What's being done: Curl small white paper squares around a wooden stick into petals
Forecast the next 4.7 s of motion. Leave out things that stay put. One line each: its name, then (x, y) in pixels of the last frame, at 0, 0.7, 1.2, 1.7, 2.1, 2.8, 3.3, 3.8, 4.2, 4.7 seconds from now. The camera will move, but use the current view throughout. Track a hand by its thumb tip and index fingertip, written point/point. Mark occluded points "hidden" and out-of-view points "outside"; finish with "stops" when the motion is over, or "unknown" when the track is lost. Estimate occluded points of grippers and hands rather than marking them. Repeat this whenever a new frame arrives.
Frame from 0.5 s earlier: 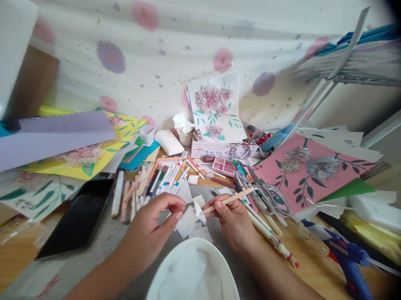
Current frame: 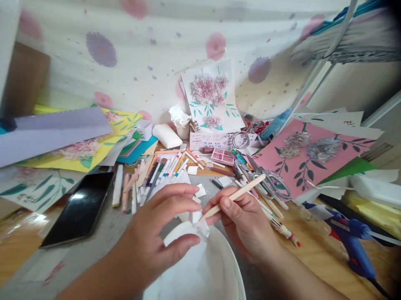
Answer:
wooden stick: (233, 197) (247, 205) (251, 212) (259, 223) (264, 227) (258, 264) (267, 250) (238, 268) (268, 213) (279, 187)
small white paper square: (200, 223) (201, 229) (194, 229) (193, 229) (192, 226) (192, 224) (189, 224) (190, 219) (192, 223) (191, 227)
small white paper square: hidden hidden hidden hidden hidden hidden hidden hidden (202, 216) (217, 193)
left hand: (192, 227)/(200, 212) (194, 225)/(196, 236) (198, 229)/(194, 236) (195, 231)/(187, 234) (194, 228)/(184, 230) (186, 222)/(188, 238) (182, 223)/(185, 239) (187, 218)/(186, 230) (184, 218)/(183, 230) (176, 227)/(172, 241)
right hand: (221, 198)/(218, 205) (228, 212)/(221, 213) (223, 224)/(213, 221) (221, 234)/(213, 227) (219, 233)/(212, 225) (212, 253)/(199, 240) (219, 243)/(204, 232) (207, 254)/(193, 244) (228, 211)/(221, 205) (254, 179)/(252, 180)

